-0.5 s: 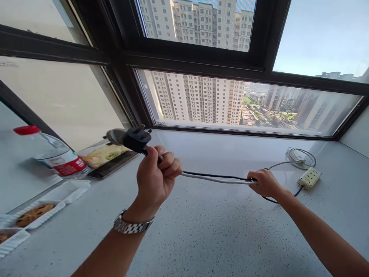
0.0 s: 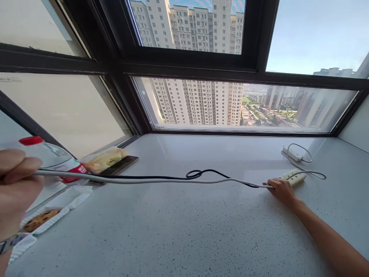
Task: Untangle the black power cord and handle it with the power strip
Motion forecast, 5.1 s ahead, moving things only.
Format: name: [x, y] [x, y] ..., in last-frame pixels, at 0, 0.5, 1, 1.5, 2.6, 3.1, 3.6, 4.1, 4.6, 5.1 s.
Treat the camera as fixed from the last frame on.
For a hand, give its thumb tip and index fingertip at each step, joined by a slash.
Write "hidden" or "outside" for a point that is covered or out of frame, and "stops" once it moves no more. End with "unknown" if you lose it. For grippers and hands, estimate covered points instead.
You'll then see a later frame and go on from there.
black power cord with plug: [167, 178] [191, 181] [227, 182] [240, 169] [258, 124] [255, 199] [243, 210] [249, 212] [249, 209] [251, 202]
cream power strip: [294, 178] [345, 177] [312, 189] stops
grey power cord with plug: [179, 182] [209, 185] [232, 173] [232, 176] [279, 142] [260, 190] [248, 194] [251, 206] [254, 205] [249, 196]
right hand: [264, 184]/[270, 189] [310, 168]/[313, 173] [242, 189]/[247, 166] [254, 169]/[261, 180] [228, 188]/[228, 204] [279, 175]/[292, 182] [251, 169]/[248, 174] [253, 173]/[246, 181] [247, 175]/[242, 184] [247, 179]/[244, 188]

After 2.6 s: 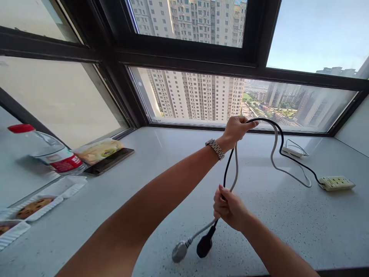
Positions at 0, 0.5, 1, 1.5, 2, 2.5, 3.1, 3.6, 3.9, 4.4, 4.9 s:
black power cord with plug: [254, 120] [248, 193] [236, 203] [242, 206] [242, 203] [244, 196] [235, 201] [232, 202] [226, 207] [228, 182] [215, 192]
grey power cord with plug: [273, 138] [254, 185] [242, 189] [244, 200] [248, 200] [243, 191] [239, 194] [238, 210] [237, 211] [235, 177] [212, 194]
left hand: [260, 122]/[244, 127] [227, 166]/[227, 178] [225, 174]/[224, 181] [223, 170]/[222, 175] [222, 170]/[221, 177] [227, 174]/[231, 179] [218, 168]/[229, 167] [224, 171]/[230, 175] [204, 152]/[207, 167] [156, 141]/[156, 150] [177, 138]/[179, 164]
right hand: [221, 182]/[221, 198] [272, 172]/[286, 179] [246, 165]/[242, 170] [248, 169]/[241, 176] [242, 171]/[237, 179] [242, 174]/[238, 183] [229, 185]/[223, 179] [220, 181]/[214, 173] [218, 199]/[223, 197] [235, 202]/[247, 203] [204, 209]/[210, 202]

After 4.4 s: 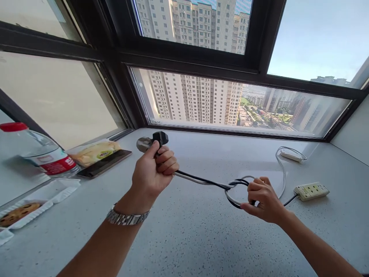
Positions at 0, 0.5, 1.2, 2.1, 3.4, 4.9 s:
black power cord with plug: [232, 186] [219, 196] [210, 188] [231, 173] [225, 194] [261, 189]
cream power strip: [311, 191] [311, 191] [311, 191] [290, 186] [243, 215] [244, 207]
grey power cord with plug: [239, 182] [217, 198] [219, 185] [221, 177] [221, 191] [222, 229]
small white power strip: [291, 156] [291, 156] [291, 156] [291, 156] [270, 160] hidden
left hand: [160, 143]/[160, 153] [185, 140]/[185, 167] [79, 156]/[81, 192] [198, 181]/[191, 184] [213, 187]/[212, 181] [233, 203]/[240, 168]
right hand: [238, 207]/[250, 208] [206, 214]/[212, 207] [233, 185]/[232, 181] [280, 172]/[284, 169] [232, 189]/[231, 196] [240, 174]/[235, 175]

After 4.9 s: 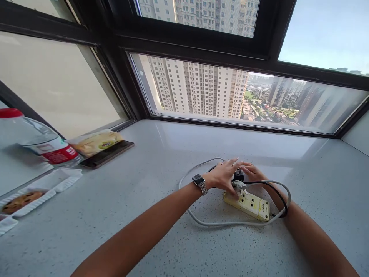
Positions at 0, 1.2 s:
black power cord with plug: [266, 185] [279, 210]
cream power strip: [249, 204] [280, 241]
grey power cord with plug: [225, 224] [196, 225]
left hand: [237, 198]/[244, 163] [266, 256]/[283, 225]
right hand: [243, 169]/[238, 170] [269, 162]/[266, 165]

